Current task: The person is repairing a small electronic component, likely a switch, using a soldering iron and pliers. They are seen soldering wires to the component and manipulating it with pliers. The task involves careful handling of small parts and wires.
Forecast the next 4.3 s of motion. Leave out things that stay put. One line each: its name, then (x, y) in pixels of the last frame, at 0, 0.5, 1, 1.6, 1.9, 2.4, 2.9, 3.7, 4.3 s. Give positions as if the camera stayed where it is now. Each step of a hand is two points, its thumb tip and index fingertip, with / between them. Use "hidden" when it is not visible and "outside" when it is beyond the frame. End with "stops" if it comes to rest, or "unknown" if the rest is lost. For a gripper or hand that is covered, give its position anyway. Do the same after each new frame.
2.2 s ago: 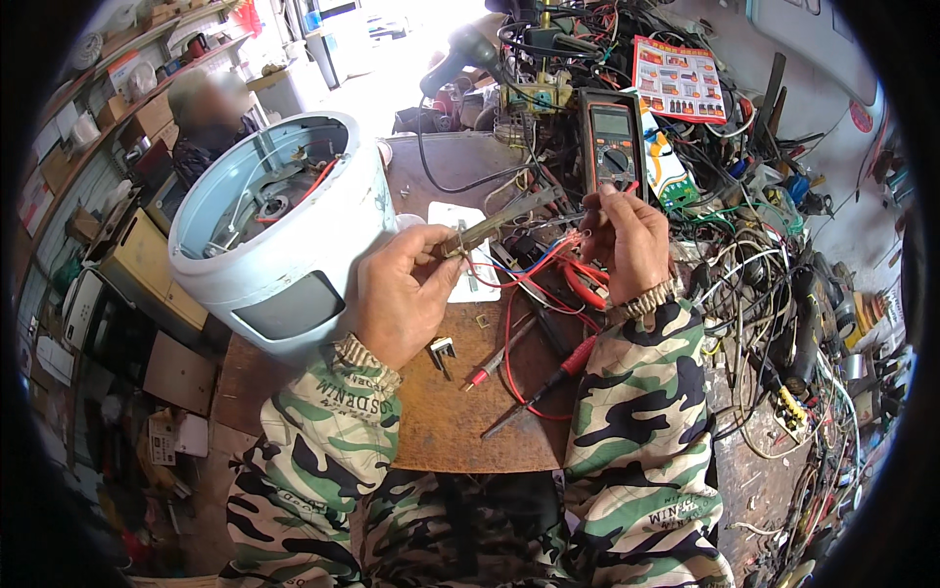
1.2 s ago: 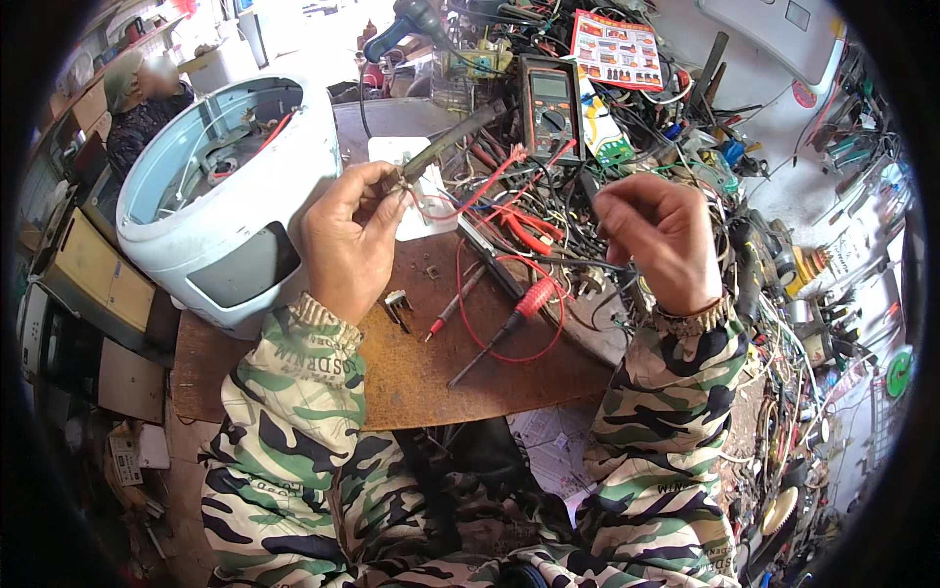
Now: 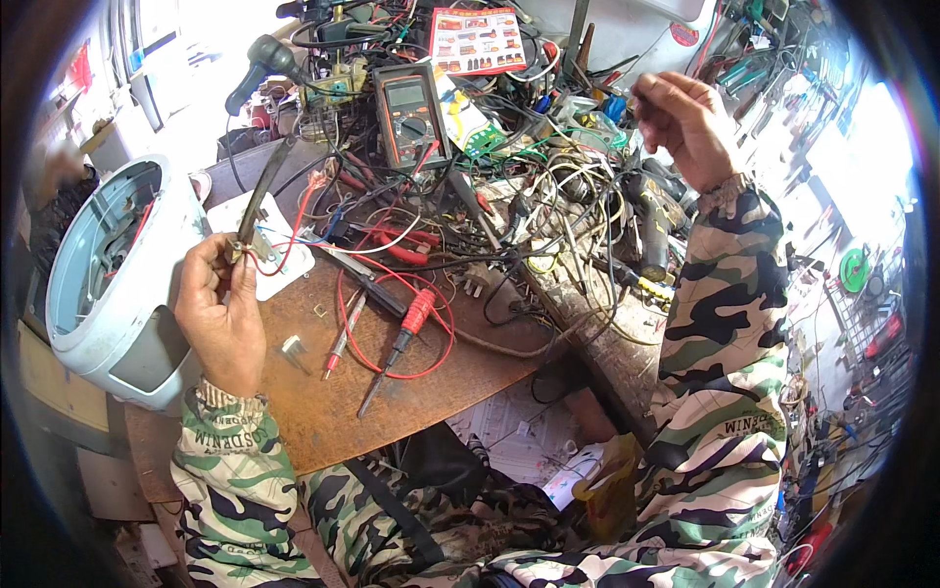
metal switch lever assembly with white panel and wires: (248, 228) (279, 262) (300, 253) (293, 261) (289, 260) (290, 263) (291, 268) (294, 271) (297, 275)
black-handled nut driver: (466, 197) (466, 197) (457, 151) (357, 164) (334, 191) (328, 196) (332, 207) (326, 214) (305, 231)
left hand: (243, 259)/(231, 237) (270, 291)/(260, 265) (293, 281)/(286, 262) (285, 284)/(277, 260) (285, 285)/(278, 261) (288, 285)/(278, 261) (293, 284)/(286, 264) (294, 289)/(286, 266) (298, 291)/(292, 273)
right hand: (641, 82)/(631, 96) (487, 202)/(490, 194) (469, 163)/(478, 141) (410, 120)/(416, 114) (365, 167)/(377, 151) (357, 182)/(366, 163) (357, 186)/(383, 184) (365, 162)/(385, 182) (367, 186)/(379, 185)

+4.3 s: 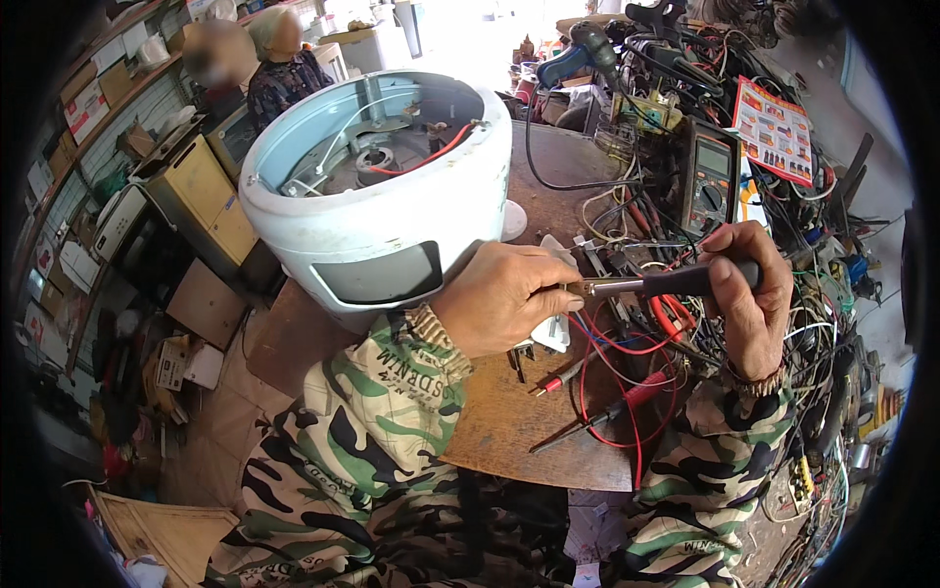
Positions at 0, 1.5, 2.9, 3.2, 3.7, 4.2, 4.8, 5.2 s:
left hand: (576, 305)/(578, 283) (553, 297)/(563, 272) (573, 300)/(581, 275) (557, 297)/(563, 274) stops
right hand: (713, 262)/(712, 262) (683, 299)/(697, 263) (713, 282)/(715, 259) (687, 287)/(703, 259) (685, 292)/(708, 247) (684, 297)/(705, 256) (680, 283)/(699, 246) (688, 292)/(705, 262)

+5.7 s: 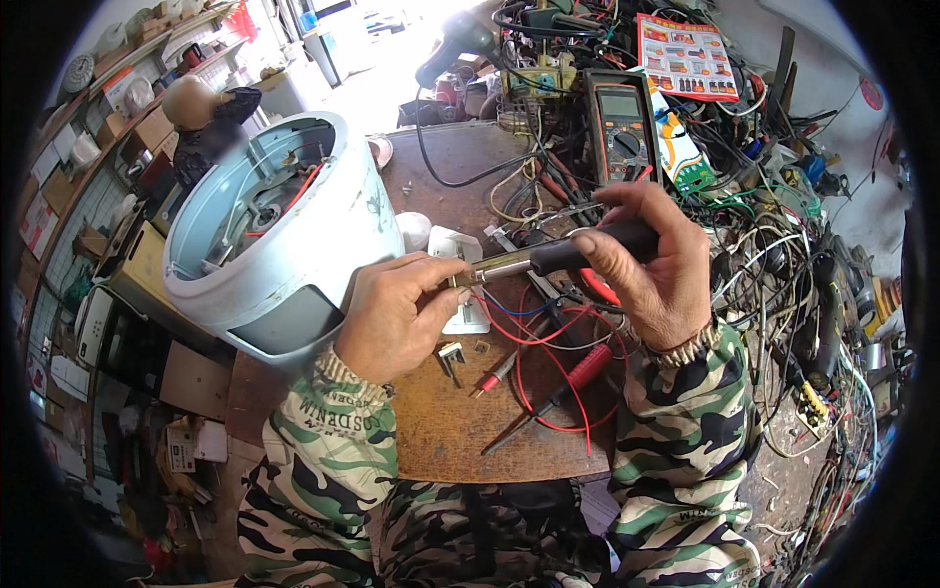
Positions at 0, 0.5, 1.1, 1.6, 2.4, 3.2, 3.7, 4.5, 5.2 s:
metal switch lever assembly with white panel and wires: (476, 272) (473, 271) (472, 271) (474, 270) (478, 269) (481, 274) (484, 270) (483, 260) (475, 249)
black-handled nut driver: (567, 253) (564, 248) (562, 252) (624, 194) hidden (623, 272) stops
right hand: (577, 267)/(593, 217) (575, 243)/(592, 207) (575, 256)/(598, 212) (661, 194)/(675, 178) (501, 288)/(516, 233) (501, 289)/(512, 255) (502, 290)/(491, 269) (565, 232)/(567, 212) (522, 318)/(523, 295)

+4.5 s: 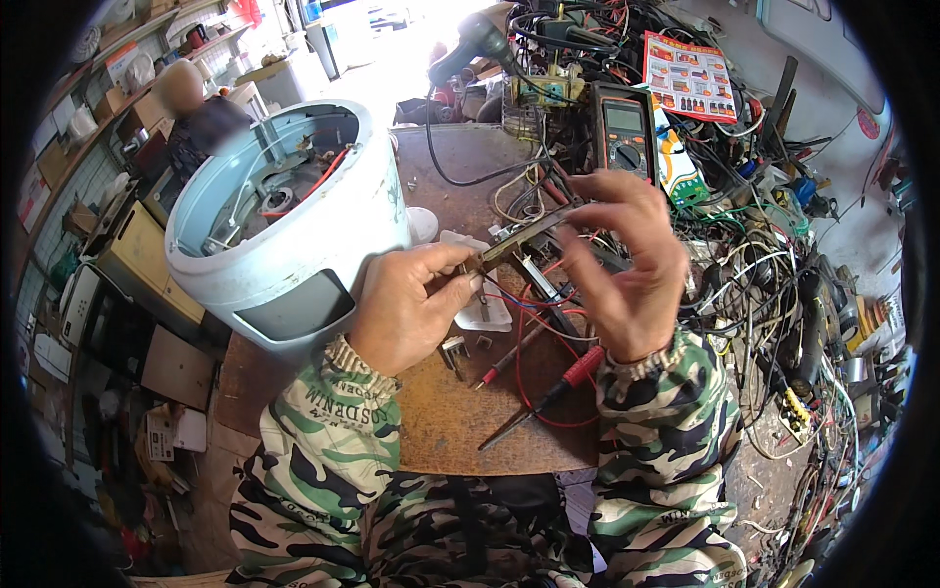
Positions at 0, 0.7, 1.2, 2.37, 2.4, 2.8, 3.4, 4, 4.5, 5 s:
metal switch lever assembly with white panel and wires: (489, 259) (485, 247) (486, 249) (479, 244) (478, 244) (481, 242) (438, 210) (444, 212) (469, 224) (478, 230)
left hand: (468, 283)/(472, 261) (457, 276)/(462, 251) (469, 275)/(467, 252) (466, 270)/(461, 247) (465, 270)/(460, 247) (465, 268)/(463, 245) (428, 242)/(416, 209) (435, 241)/(423, 208) (459, 249)/(451, 223) (465, 253)/(462, 228)
right hand: (575, 235)/(578, 217) (528, 314)/(531, 292) (543, 296)/(547, 287) (585, 259)/(585, 251) (586, 257)/(586, 249) (585, 257)/(587, 249) (647, 203)/(647, 199) (544, 319)/(535, 305) (538, 309)/(536, 305) (704, 202)/(700, 207)

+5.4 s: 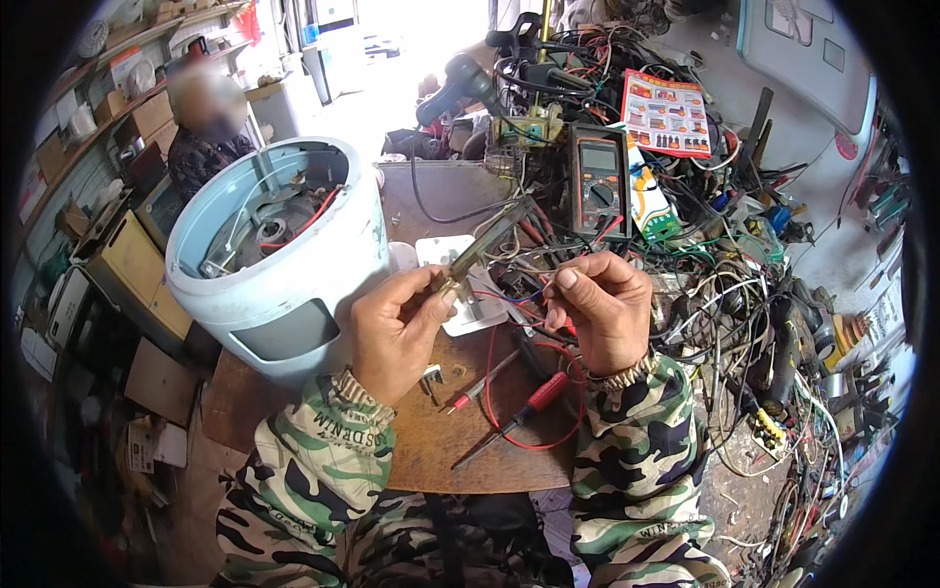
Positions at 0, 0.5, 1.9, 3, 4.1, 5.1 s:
metal switch lever assembly with white panel and wires: (460, 270) (468, 272) (468, 270) (467, 274) (476, 287) (479, 291)
left hand: (449, 297)/(444, 271) (452, 299)/(447, 272) (450, 298)/(447, 273) (453, 300)/(451, 272) (456, 314)/(456, 287) (461, 314)/(462, 290)
right hand: (566, 272)/(565, 275) (533, 288)/(532, 291) (510, 303)/(497, 303) (509, 300)/(509, 321) (512, 310)/(507, 313) (512, 318)/(510, 312)

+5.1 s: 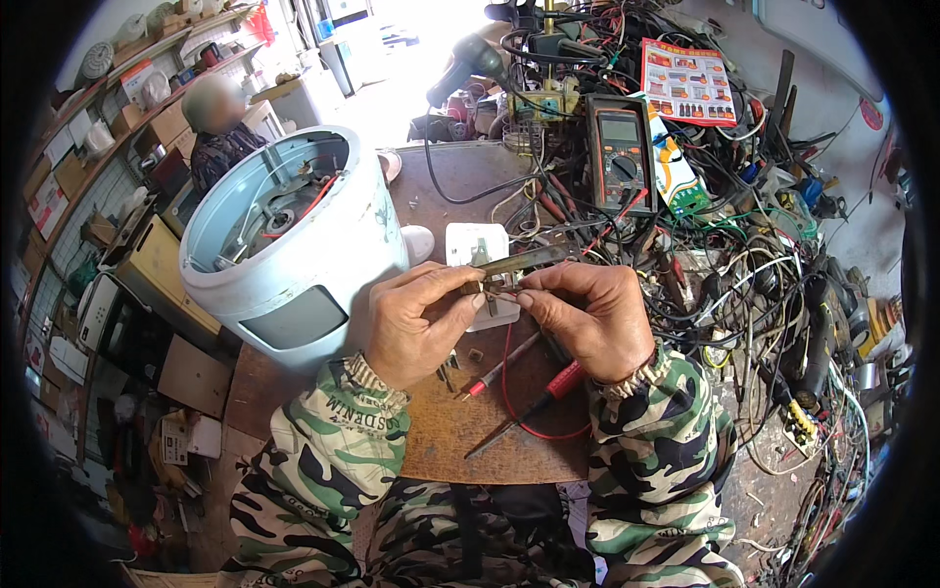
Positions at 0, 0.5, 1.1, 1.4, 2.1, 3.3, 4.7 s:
metal switch lever assembly with white panel and wires: (492, 272) (494, 274) (493, 275) (489, 269) (481, 255) (488, 259) (489, 263)
right hand: (526, 300)/(525, 294) (524, 301)/(527, 292) (526, 305)/(530, 290) (543, 288)/(544, 282) (487, 273)/(485, 254) (493, 280)/(487, 262) (494, 281)/(490, 262)

